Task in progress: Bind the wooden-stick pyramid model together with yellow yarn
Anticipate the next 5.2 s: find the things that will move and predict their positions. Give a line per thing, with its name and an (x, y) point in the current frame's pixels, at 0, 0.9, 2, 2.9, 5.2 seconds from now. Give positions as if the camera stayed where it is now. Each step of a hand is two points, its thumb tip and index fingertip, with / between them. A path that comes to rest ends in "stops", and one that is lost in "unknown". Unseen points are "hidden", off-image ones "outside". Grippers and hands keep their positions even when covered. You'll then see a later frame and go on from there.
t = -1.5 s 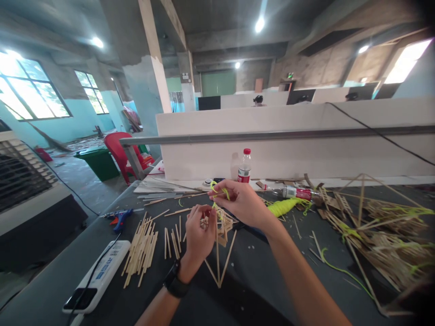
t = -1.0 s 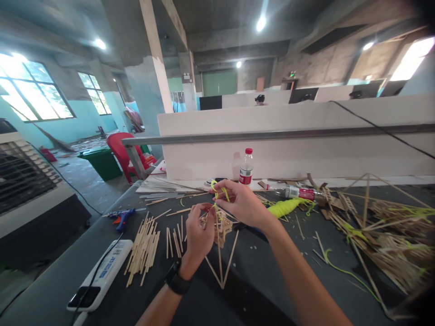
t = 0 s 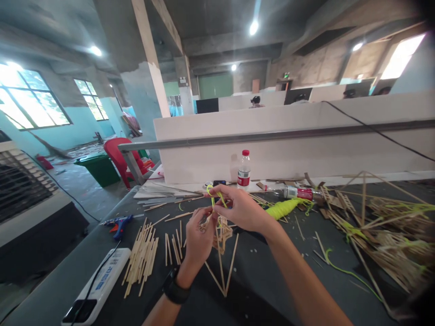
wooden-stick pyramid model: (223, 249) (220, 246) (222, 227) (212, 258) hidden
yellow yarn strands: (213, 197) (217, 199) (221, 187) (214, 232) hidden
left hand: (216, 215)/(216, 211) (219, 211)/(220, 212) (217, 205)/(220, 206) (216, 222)/(218, 218) unknown
right hand: (218, 208)/(209, 197) (222, 205)/(213, 198) (230, 179)/(229, 181) (217, 218)/(215, 216) unknown

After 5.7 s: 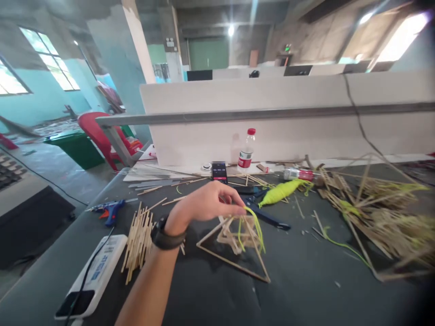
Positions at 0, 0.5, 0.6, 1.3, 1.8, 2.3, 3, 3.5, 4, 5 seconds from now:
yellow yarn strands: (254, 223) (261, 233) (266, 243) (258, 232) (252, 217) (255, 214) (250, 213) (252, 194) (247, 199) (274, 199)
left hand: (249, 212)/(246, 212) (254, 224)/(251, 220) (254, 224)/(251, 221) (253, 225)/(253, 221) (246, 220)/(250, 223) (251, 223)/(250, 221) (254, 220)/(253, 217) (260, 213)/(251, 216) (254, 194)/(248, 194) (128, 217)/(106, 224)

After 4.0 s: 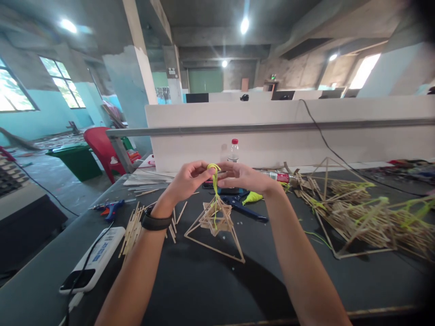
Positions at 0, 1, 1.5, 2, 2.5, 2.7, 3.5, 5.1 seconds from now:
yellow yarn strands: (215, 177) (229, 174) (236, 173) (237, 173) (228, 174) (226, 174) (224, 176) (222, 176)
blue hot glue gun: (112, 208) (116, 205) (123, 189) (131, 169) (172, 196) (176, 200) (173, 202) hidden
left hand: (217, 172)/(217, 175) (128, 209)/(111, 213) unknown
right hand: (220, 184)/(213, 172) (226, 162)/(229, 171) (237, 156)/(232, 168) (240, 151)/(235, 164) (235, 152)/(230, 165) (231, 153)/(226, 164) (229, 153)/(222, 165) (227, 155)/(220, 166)

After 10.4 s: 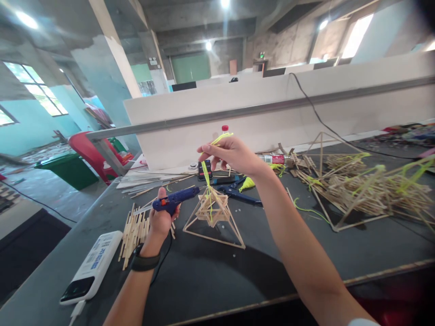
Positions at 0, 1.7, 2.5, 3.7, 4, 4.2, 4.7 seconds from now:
yellow yarn strands: (205, 168) (214, 168) (212, 168) (216, 166) stops
blue hot glue gun: (175, 199) (196, 228) (205, 230) (202, 220) stops
left hand: (163, 188)/(175, 206) (174, 226)/(190, 226) (179, 230)/(196, 223) (184, 219)/(192, 222) stops
right hand: (204, 146)/(200, 160) (209, 145)/(203, 160) (208, 147)/(203, 161) (213, 145)/(207, 161) stops

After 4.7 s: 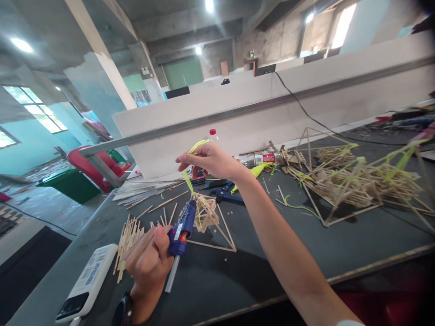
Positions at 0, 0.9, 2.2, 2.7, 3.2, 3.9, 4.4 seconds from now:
yellow yarn strands: (187, 177) (188, 178) (188, 177) (189, 173) (192, 180) (190, 175) (205, 192)
blue hot glue gun: (182, 229) (144, 261) (107, 166) (139, 150) (133, 156) (125, 164) (114, 171)
left hand: (164, 230)/(173, 231) (118, 247)/(150, 259) (109, 171)/(122, 173) (141, 155)/(153, 157) unknown
right hand: (178, 158)/(180, 172) (181, 157)/(182, 169) (187, 160)/(187, 172) (183, 162)/(194, 175) (182, 169)/(192, 178) (188, 154)/(189, 159) (211, 190)/(215, 191)

